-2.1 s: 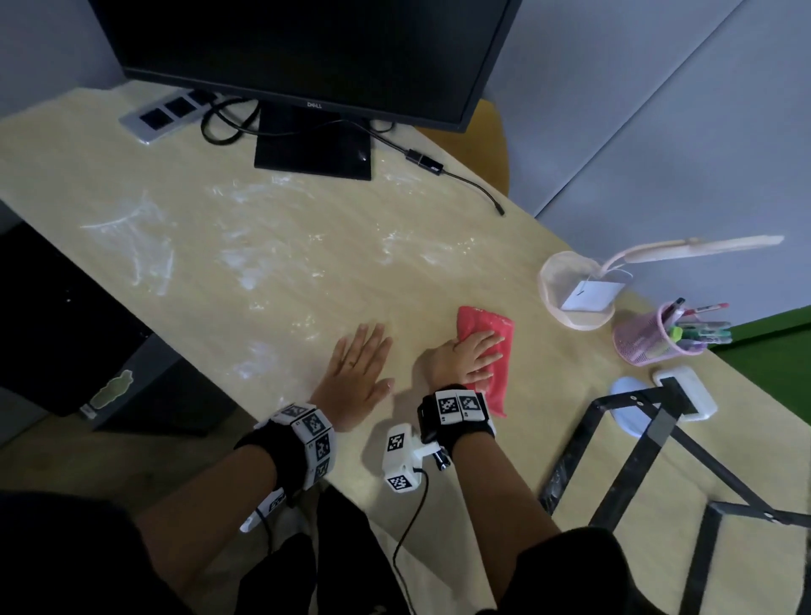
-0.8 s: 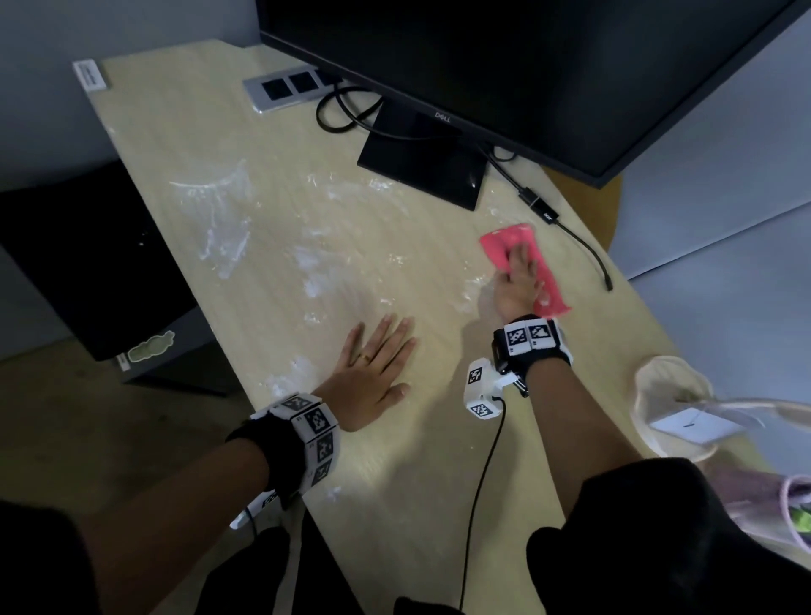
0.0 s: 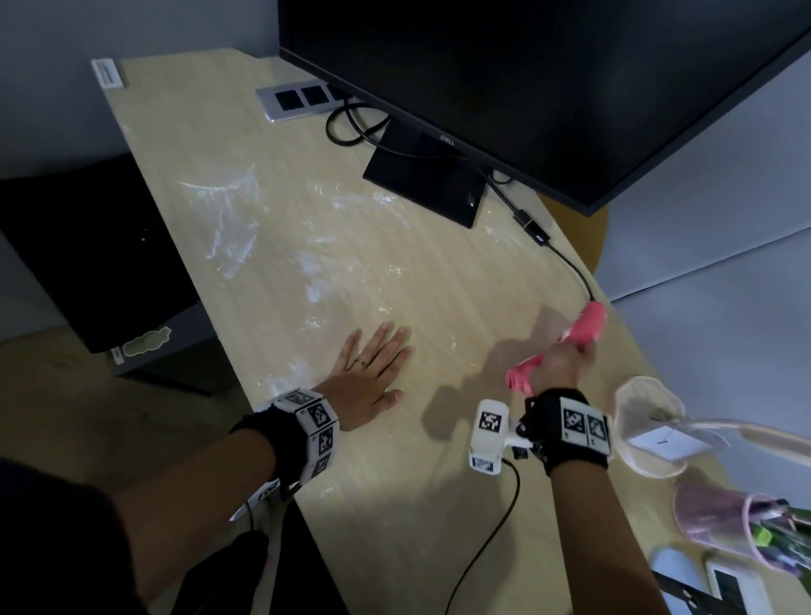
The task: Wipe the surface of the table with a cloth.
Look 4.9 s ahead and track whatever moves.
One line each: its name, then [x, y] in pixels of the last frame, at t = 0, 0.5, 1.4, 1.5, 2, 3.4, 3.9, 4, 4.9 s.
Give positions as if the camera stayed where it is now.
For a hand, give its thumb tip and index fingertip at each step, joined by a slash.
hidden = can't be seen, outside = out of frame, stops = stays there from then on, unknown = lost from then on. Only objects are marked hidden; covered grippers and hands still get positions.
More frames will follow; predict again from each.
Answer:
pink cloth: [560, 346] [529, 271] [498, 264] [508, 259] [474, 213] [528, 339] [414, 287] [406, 289] [418, 443]
left hand: [405, 387]/[412, 344] [404, 387]/[411, 344] [404, 387]/[413, 343] [407, 386]/[411, 344] [404, 390]/[411, 344] [304, 329]/[295, 292] [305, 324]/[296, 281] stops
right hand: [565, 345]/[581, 329] [510, 266]/[522, 263] [502, 263]/[502, 249] [515, 250]/[520, 240] [459, 230]/[462, 189] [506, 337]/[523, 316] [394, 296]/[403, 253] [384, 298]/[382, 256] [395, 462]/[389, 419]

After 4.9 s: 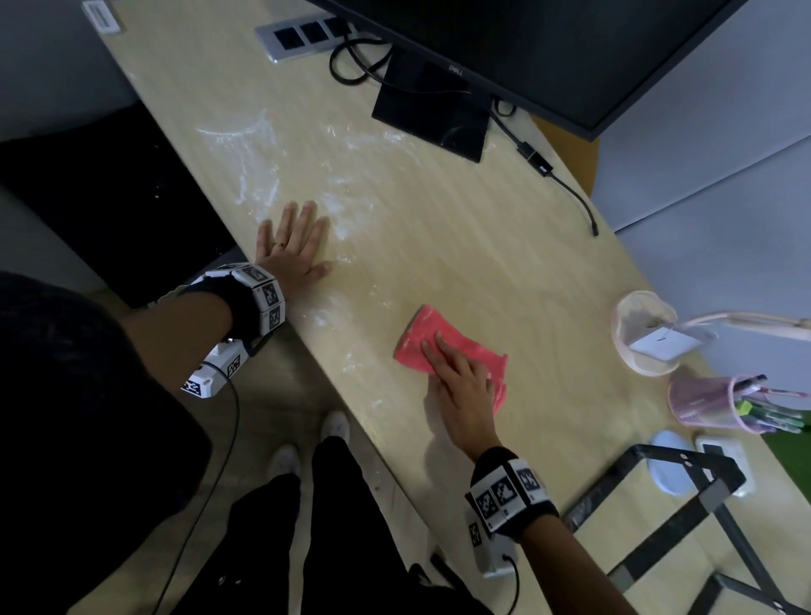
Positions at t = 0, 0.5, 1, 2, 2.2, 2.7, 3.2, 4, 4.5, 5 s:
pink cloth: [454, 354] [451, 385] [380, 363] [392, 214] [370, 205] [347, 248] [331, 333] [381, 258] [350, 324] [460, 201]
left hand: [337, 263]/[320, 222] [332, 264]/[322, 218] [329, 258]/[322, 215] [327, 252]/[320, 220] [324, 250]/[317, 215] [305, 228]/[292, 198] [296, 227]/[288, 198] [284, 237]/[280, 205] [298, 250]/[282, 210] [310, 268]/[301, 238]
right hand: [436, 371]/[425, 337] [425, 398]/[436, 354] [348, 346]/[387, 325] [370, 210]/[390, 182] [353, 204]/[352, 166] [310, 262]/[292, 235] [309, 356]/[285, 328] [358, 259]/[351, 234] [347, 319]/[322, 309] [453, 194]/[469, 182]

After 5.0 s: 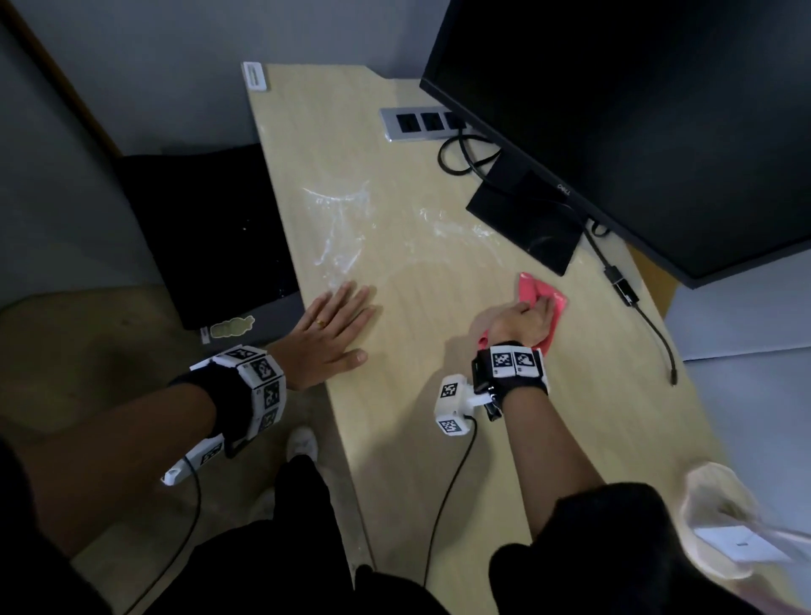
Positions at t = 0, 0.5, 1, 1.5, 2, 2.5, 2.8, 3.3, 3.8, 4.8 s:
pink cloth: [535, 313] [519, 270] [498, 259] [436, 232] [400, 263] [455, 272] [455, 250] [405, 197] [330, 190] [373, 319]
left hand: [366, 347]/[365, 310] [364, 347]/[369, 308] [363, 347]/[370, 309] [361, 346]/[368, 308] [363, 344]/[365, 308] [312, 286]/[291, 269] [317, 287]/[296, 253] [318, 286]/[294, 226] [320, 284]/[291, 244] [290, 292]/[282, 241]
right hand: [530, 306]/[548, 296] [509, 259]/[523, 247] [474, 247]/[495, 230] [412, 229]/[409, 198] [381, 269]/[363, 246] [455, 244]/[474, 225] [430, 249]/[459, 230] [385, 203]/[394, 165] [324, 209]/[295, 169] [375, 346]/[330, 319]

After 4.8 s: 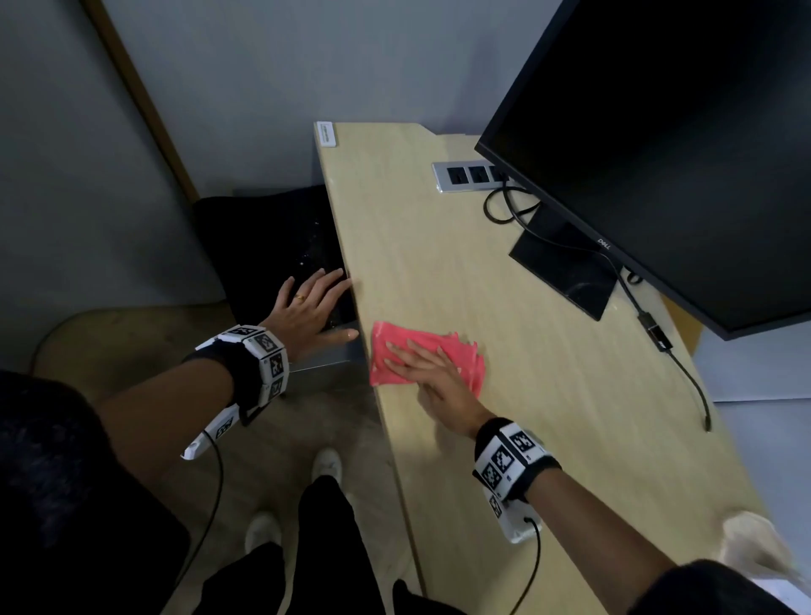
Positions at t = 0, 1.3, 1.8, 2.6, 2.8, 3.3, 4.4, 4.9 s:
pink cloth: [426, 356] [442, 444] [589, 477] [459, 563] [614, 555] [640, 405] [622, 339] [642, 346]
left hand: [361, 332]/[347, 282] [393, 358]/[400, 314] [399, 392]/[411, 341] [402, 391]/[413, 339] [408, 378]/[413, 329] [436, 371]/[440, 325] [429, 371]/[441, 326] [459, 362]/[455, 316]
right hand: [426, 381]/[388, 355] [427, 451]/[398, 443] [558, 444]/[558, 411] [417, 527]/[402, 497] [566, 497]/[561, 459] [609, 387]/[627, 374] [608, 331]/[602, 305] [641, 340]/[649, 325]

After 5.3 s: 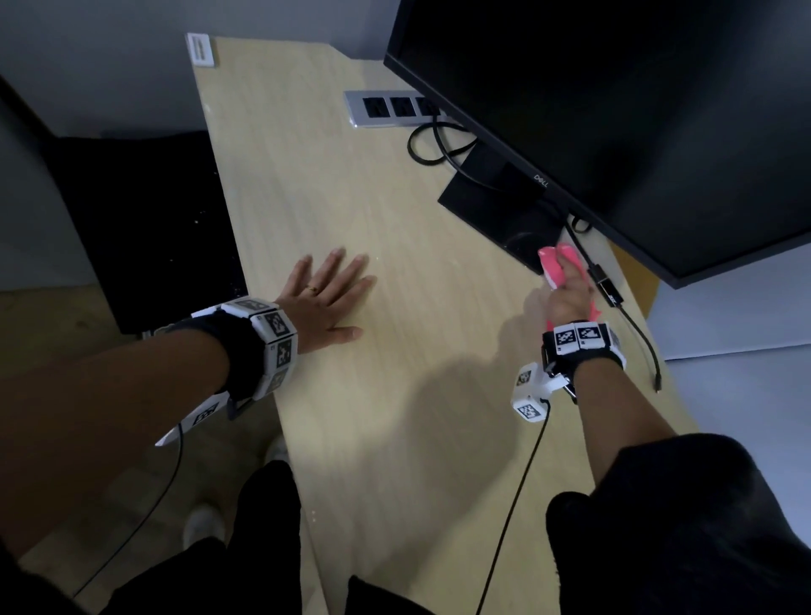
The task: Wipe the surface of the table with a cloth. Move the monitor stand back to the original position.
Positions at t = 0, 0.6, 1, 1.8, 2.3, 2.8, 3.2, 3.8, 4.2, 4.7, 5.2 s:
pink cloth: [566, 279] [521, 360] [454, 441] [442, 519] outside outside stops
black metal monitor stand: outside outside outside outside outside outside outside outside outside [570, 351] [495, 261]
left hand: [359, 331]/[372, 277] [352, 342]/[374, 291] [338, 409]/[367, 351] [346, 478]/[373, 424] [394, 482]/[396, 435] outside outside outside outside [466, 318]/[478, 263] [394, 213]/[398, 182]
right hand: [555, 273]/[555, 254] [510, 360]/[495, 335] [438, 456]/[419, 430] [426, 551]/[416, 507] outside outside outside outside outside [628, 563]/[633, 550] [534, 393]/[537, 395]

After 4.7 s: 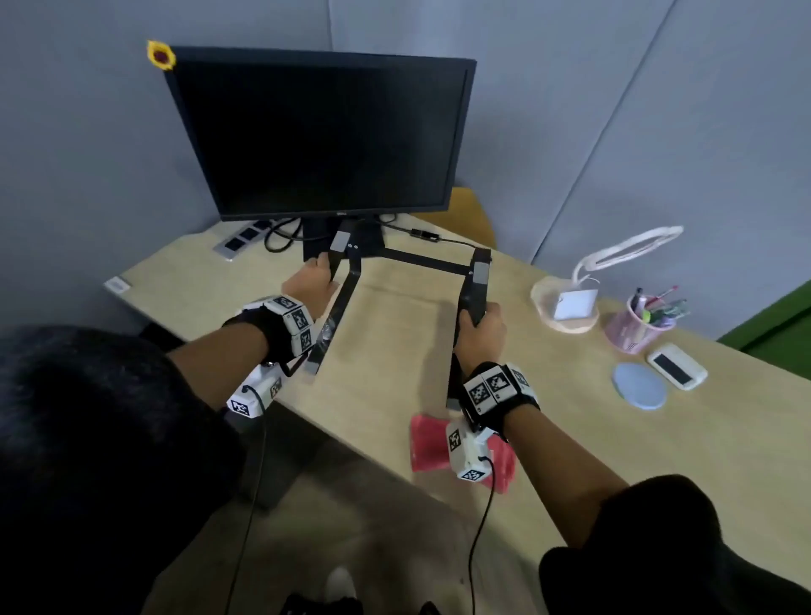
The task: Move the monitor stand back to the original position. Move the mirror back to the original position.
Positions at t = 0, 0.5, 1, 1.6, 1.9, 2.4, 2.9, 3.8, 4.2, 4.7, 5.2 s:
black metal monitor stand: [411, 269] [349, 261] [330, 259] [318, 263] stops
pale pink tabletop mirror with tray base: [585, 271] [585, 271] [585, 271] [585, 271] [585, 271] [582, 273] [567, 269] [432, 188] [245, 156] [183, 222] [203, 246]
left hand: [335, 281]/[324, 259] [278, 271]/[270, 259] [266, 282]/[252, 269] [375, 284]/[368, 258] [467, 313]/[466, 287] [491, 352]/[487, 330] [497, 343]/[493, 323] [421, 223]/[419, 217] [243, 209]/[218, 189] [172, 339]/[155, 308] [225, 362]/[220, 333]
right hand: [468, 313]/[473, 311] [398, 293]/[405, 295] [382, 283]/[390, 284] [486, 299]/[495, 293] [556, 317]/[572, 309] [570, 280]/[589, 274] [557, 278]/[558, 274] [423, 208]/[422, 218] [244, 180]/[232, 178] [184, 228]/[177, 230] [209, 249]/[205, 254]

